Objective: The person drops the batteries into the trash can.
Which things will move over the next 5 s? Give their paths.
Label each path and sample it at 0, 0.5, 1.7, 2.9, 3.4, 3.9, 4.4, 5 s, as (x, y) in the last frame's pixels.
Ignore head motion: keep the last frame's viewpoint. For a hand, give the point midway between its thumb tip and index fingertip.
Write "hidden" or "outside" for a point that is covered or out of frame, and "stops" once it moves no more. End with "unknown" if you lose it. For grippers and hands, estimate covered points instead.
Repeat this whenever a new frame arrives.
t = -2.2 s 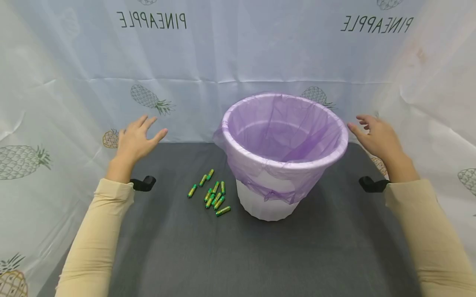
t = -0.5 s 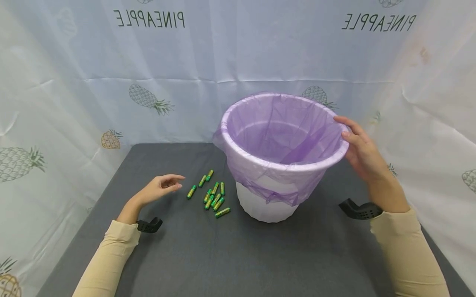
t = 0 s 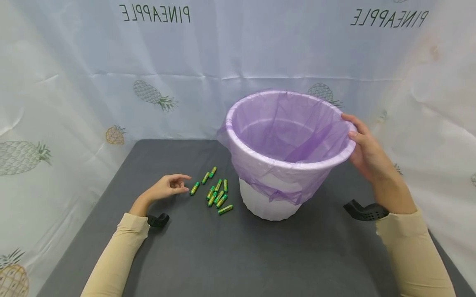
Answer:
green and yellow battery: (195, 188) (195, 188) (195, 188) (190, 163) (190, 152) (193, 142) (199, 132) (206, 125)
left hand: (186, 187) (191, 189) (193, 191) (188, 166) (188, 155) (191, 145) (196, 136) (204, 129)

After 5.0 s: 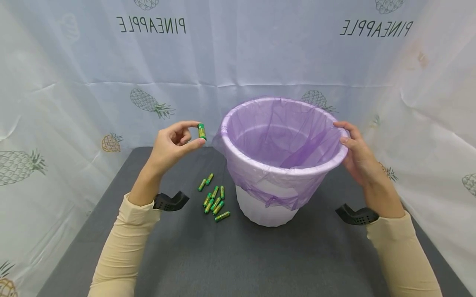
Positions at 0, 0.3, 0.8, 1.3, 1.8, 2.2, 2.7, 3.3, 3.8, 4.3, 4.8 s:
green and yellow battery: (202, 131) (207, 129) (218, 127) (229, 127) (232, 129) hidden hidden hidden hidden hidden hidden
left hand: (200, 135) (205, 132) (218, 131) (228, 131) (231, 131) (225, 128) (211, 143) (204, 163) (197, 168) (199, 177) (200, 182)

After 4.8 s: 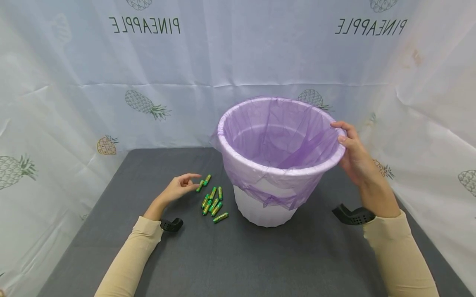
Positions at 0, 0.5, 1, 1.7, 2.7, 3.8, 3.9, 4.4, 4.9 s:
green and yellow battery: (199, 186) (199, 186) (199, 186) (200, 185) (199, 187) (197, 178) (196, 177) (194, 173) (193, 165)
left hand: (198, 183) (198, 184) (199, 185) (199, 187) (199, 189) (196, 181) (196, 180) (194, 175) (192, 168)

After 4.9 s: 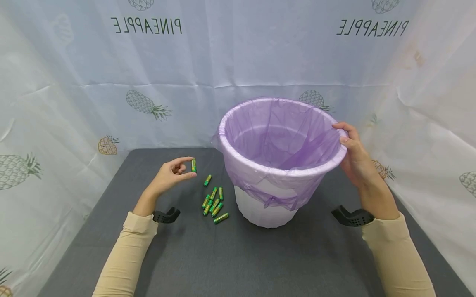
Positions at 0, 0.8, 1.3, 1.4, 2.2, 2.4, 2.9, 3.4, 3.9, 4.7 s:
green and yellow battery: (193, 165) (193, 153) (195, 147) (194, 146) (199, 131) (203, 129) (218, 128) (225, 128) hidden hidden
left hand: (193, 168) (192, 157) (194, 150) (193, 149) (199, 133) (203, 132) (219, 129) (226, 131) (221, 128) (204, 160)

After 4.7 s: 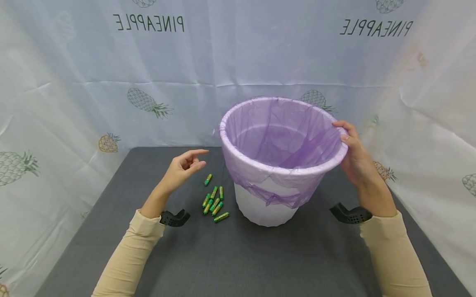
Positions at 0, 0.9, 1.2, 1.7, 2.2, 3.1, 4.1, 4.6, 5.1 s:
green and yellow battery: (208, 179) (208, 179) (208, 179) (208, 179) (208, 179) (208, 178) (203, 160) (202, 155) (202, 150)
left hand: (205, 159) (203, 174) (204, 175) (207, 177) (208, 181) (208, 180) (203, 163) (202, 157) (202, 151)

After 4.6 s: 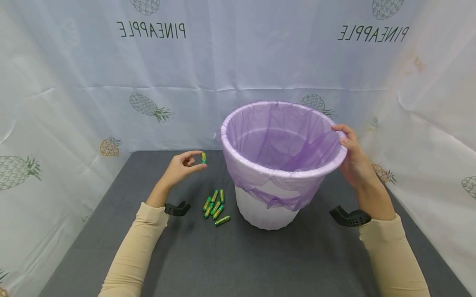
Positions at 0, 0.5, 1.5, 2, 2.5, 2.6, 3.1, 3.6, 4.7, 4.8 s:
green and yellow battery: (204, 158) (204, 152) (206, 143) (207, 139) (215, 138) (216, 138) (222, 133) (228, 131) hidden hidden
left hand: (203, 160) (203, 155) (205, 146) (207, 142) (215, 142) (216, 142) (222, 137) (230, 133) (213, 155) (213, 161)

